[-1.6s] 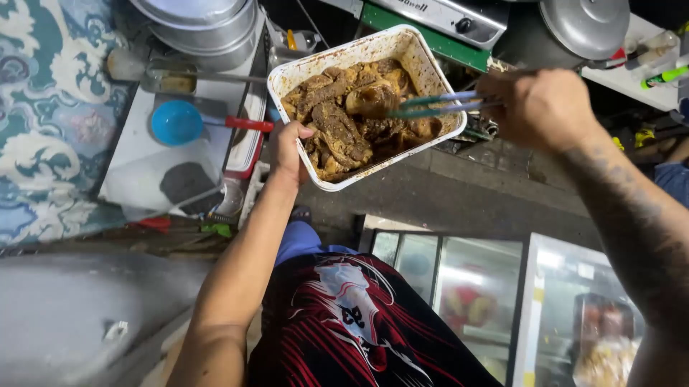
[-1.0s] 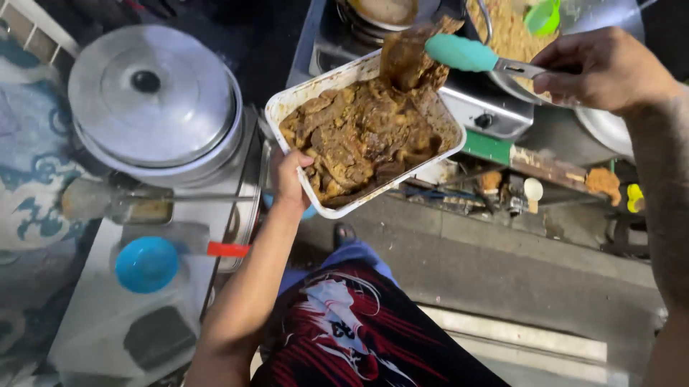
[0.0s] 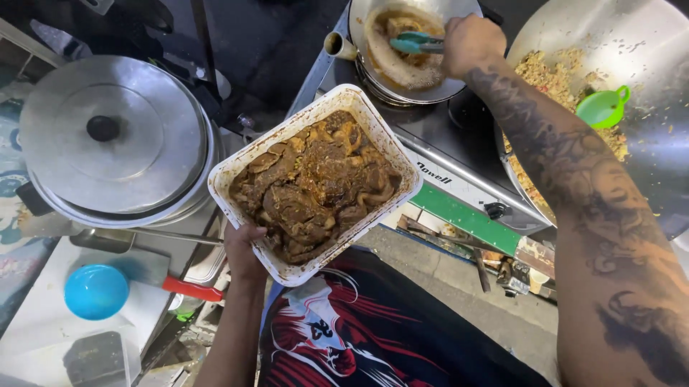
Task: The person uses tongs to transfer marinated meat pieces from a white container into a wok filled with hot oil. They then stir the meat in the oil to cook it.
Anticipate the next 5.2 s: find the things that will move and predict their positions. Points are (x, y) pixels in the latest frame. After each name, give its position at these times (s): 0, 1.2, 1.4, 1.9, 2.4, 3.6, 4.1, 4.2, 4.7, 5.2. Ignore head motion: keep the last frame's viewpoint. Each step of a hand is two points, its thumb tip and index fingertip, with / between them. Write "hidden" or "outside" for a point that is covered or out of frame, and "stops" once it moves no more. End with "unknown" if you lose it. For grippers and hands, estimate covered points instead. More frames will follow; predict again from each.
white container of marinated meat: (315, 185) (309, 190) (304, 192) (281, 202) (264, 234) (294, 243) (305, 248) (307, 245) (314, 238) (312, 245)
teal-tipped metal tongs: (424, 44) (427, 46) (423, 43) (330, 240) (309, 269) (361, 214) (381, 235) (394, 236) (352, 278) (383, 229)
marinated meat piece: (401, 39) (395, 40) (384, 42) hidden hidden hidden hidden hidden hidden hidden
left hand: (261, 234)/(252, 200) (258, 240)/(246, 200) (257, 237)/(245, 200) (240, 236)/(221, 204) (219, 243)/(199, 221) (246, 270)/(236, 231) (251, 270)/(249, 234) (253, 267)/(252, 233) (261, 261)/(259, 227) (257, 269)/(257, 234)
right hand: (447, 60)/(458, 36) (450, 54)/(463, 44) (447, 64)/(458, 57) (355, 269)/(360, 241) (335, 293)/(333, 273) (383, 238)/(389, 209) (412, 260)/(408, 234) (431, 266)/(426, 241) (390, 300)/(378, 277) (402, 257)/(411, 249)

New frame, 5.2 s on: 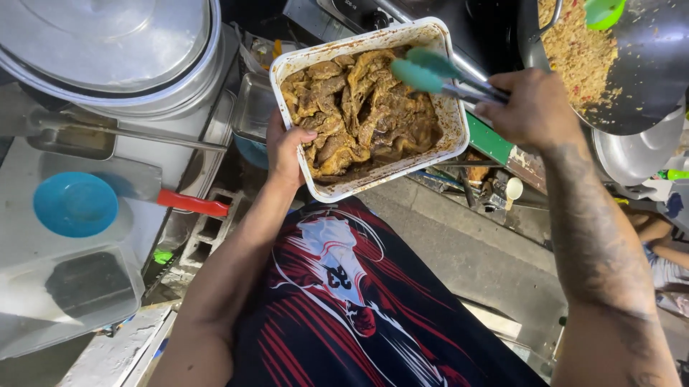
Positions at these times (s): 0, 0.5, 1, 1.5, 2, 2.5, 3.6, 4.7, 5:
white container of marinated meat: (369, 109) (358, 96) (366, 115) (360, 109) (366, 94) (359, 99) (355, 101) (348, 94) (352, 87)
teal-tipped metal tongs: (452, 82) (513, 135) (383, 82) (427, 65) (428, 101) (450, 84) (502, 74) (438, 92) (467, 78)
marinated meat slice: hidden hidden hidden hidden hidden hidden (402, 70) (367, 68) (379, 56)
left hand: (311, 136)/(301, 103) (303, 124)/(289, 91) (317, 127)/(296, 95) (310, 122)/(291, 92) (312, 99)/(300, 82) (302, 110)/(289, 85) (301, 117)/(288, 92) (298, 117)/(280, 88) (298, 112)/(282, 80)
right hand: (475, 108)/(481, 102) (550, 161)/(547, 139) (432, 74)/(419, 73) (468, 77)/(462, 50) (474, 112)/(469, 89) (478, 109)/(488, 75) (544, 91)/(544, 70) (462, 116)/(460, 102) (497, 105)/(493, 90)

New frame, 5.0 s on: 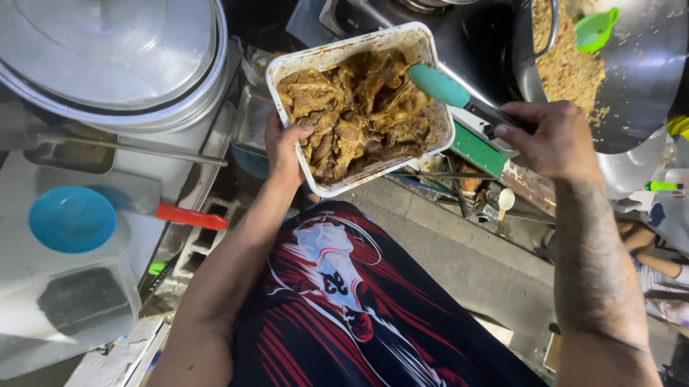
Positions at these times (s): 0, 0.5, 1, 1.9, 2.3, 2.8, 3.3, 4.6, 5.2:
white container of marinated meat: (360, 109) (365, 80) (348, 62) (341, 49) (340, 54) (347, 47) (345, 52) (355, 53) (341, 68)
teal-tipped metal tongs: (472, 103) outside outside outside outside outside outside outside outside
marinated meat slice: (388, 81) outside outside outside outside outside outside outside outside
left hand: (308, 132)/(291, 100) (315, 105)/(299, 77) (304, 95)/(278, 58) (304, 92)/(278, 59) (305, 94)/(278, 63) (310, 86)/(287, 53) (307, 90)/(280, 52) (336, 56)/(271, 49) (299, 102)/(276, 68)
right hand: (500, 129)/(496, 115) outside outside outside outside outside outside outside outside

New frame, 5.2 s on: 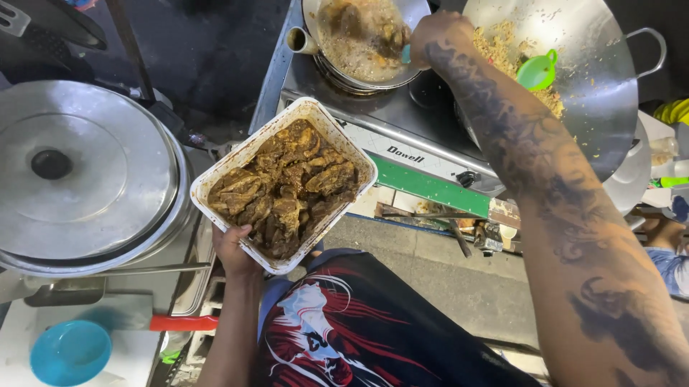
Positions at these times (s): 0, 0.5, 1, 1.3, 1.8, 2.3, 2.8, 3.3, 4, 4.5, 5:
white container of marinated meat: (283, 185) (274, 185) (277, 185) (274, 182) (269, 179) (265, 186) (263, 190) (265, 191) (263, 199) (268, 197) (277, 193)
teal-tipped metal tongs: (408, 54) (402, 57) (397, 49) (388, 7) (371, 24) (350, 49) (369, 18) (380, 43) (358, 37) (367, 39) (365, 52)
marinated meat piece: (344, 19) (344, 19) (344, 19) (344, 19) (344, 19) (344, 19) (335, 5) (344, 24) (349, 28) (345, 29) (344, 38)
marinated meat slice: (390, 39) (390, 39) (389, 57) (383, 56) (383, 56) (383, 56) (383, 56) (383, 56) hidden hidden hidden
left hand: (245, 229)/(223, 199) (236, 232)/(215, 197) (239, 231)/(212, 196) (237, 232)/(212, 197) (233, 232)/(211, 201) (231, 241)/(202, 203) (225, 243)/(200, 207) (226, 242)/(200, 209) (225, 254)/(204, 216) (230, 253)/(205, 213) (235, 246)/(214, 220)
right hand: (426, 57)/(436, 51) (420, 56)/(430, 54) (419, 43)/(426, 41) (419, 18)/(430, 4) (396, 48)/(409, 30) (378, 69)/(379, 66) (386, 42)/(405, 21) (399, 62)/(403, 67) (380, 51)/(392, 31) (396, 45)/(403, 43) (396, 60)/(399, 47)

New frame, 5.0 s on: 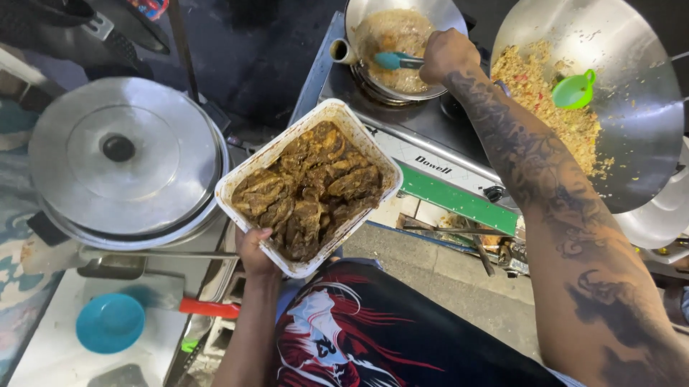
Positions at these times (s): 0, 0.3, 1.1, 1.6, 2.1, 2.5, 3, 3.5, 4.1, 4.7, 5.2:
white container of marinated meat: (309, 188) (301, 186) (307, 220) (318, 238) (309, 236) (313, 241) (316, 244) (315, 233) (302, 232) (298, 232) (300, 237)
teal-tipped metal tongs: (403, 61) (422, 54) (350, 187) (323, 225) (372, 228) (355, 228) (373, 228) (433, 189) (365, 217) (377, 207) (359, 225)
marinated meat piece: (383, 47) (383, 64) hidden hidden hidden hidden hidden hidden hidden hidden hidden
small marinated meat piece: hidden hidden hidden hidden hidden (316, 244) (323, 252) (327, 197) (297, 223) hidden hidden
left hand: (268, 234)/(250, 209) (262, 232)/(241, 197) (265, 261)/(245, 220) (275, 274)/(259, 234) (266, 274)/(245, 236) (270, 274)/(258, 239) (273, 274)/(258, 237) (267, 263)/(257, 225) (263, 265)/(240, 228) (261, 264)/(238, 226) (262, 272)/(239, 231)
right hand: (432, 69)/(436, 58) (439, 73)/(450, 66) (397, 188)/(392, 186) (357, 227)/(348, 220) (414, 233)/(407, 223) (397, 221)/(395, 230) (400, 214)/(410, 219) (478, 213)/(477, 195) (401, 240)/(394, 219) (414, 244)/(413, 221) (393, 249)/(387, 224)

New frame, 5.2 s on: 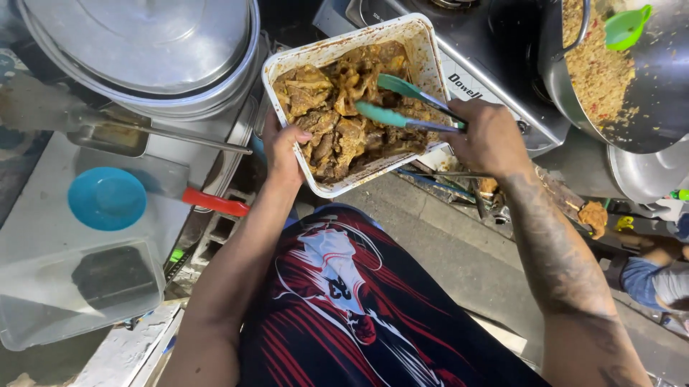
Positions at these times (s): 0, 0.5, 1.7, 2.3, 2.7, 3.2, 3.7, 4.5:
white container of marinated meat: (358, 104) (358, 110) (360, 104) (357, 110) (353, 118) (348, 105) (338, 100) (349, 102)
teal-tipped metal tongs: (415, 109) (403, 110) (463, 82) (450, 90) (426, 77) (482, 55) (430, 94) (451, 88)
saucy marinated meat slice: hidden hidden hidden (373, 76) (367, 84) (408, 61) (360, 89) (379, 73)
left hand: (316, 133)/(285, 92) (317, 139)/(283, 94) (315, 127)/(282, 93) (301, 143)/(288, 102) (299, 144)/(285, 106) (296, 131)/(272, 102) (294, 129)/(263, 97) (301, 137)/(281, 99)
right hand: (448, 137)/(446, 110) (440, 126)/(432, 102) (499, 123)/(503, 102) (494, 100)/(498, 99) (471, 52)/(481, 75) (557, 50)/(539, 63) (467, 126)/(469, 105) (478, 122)/(475, 110)

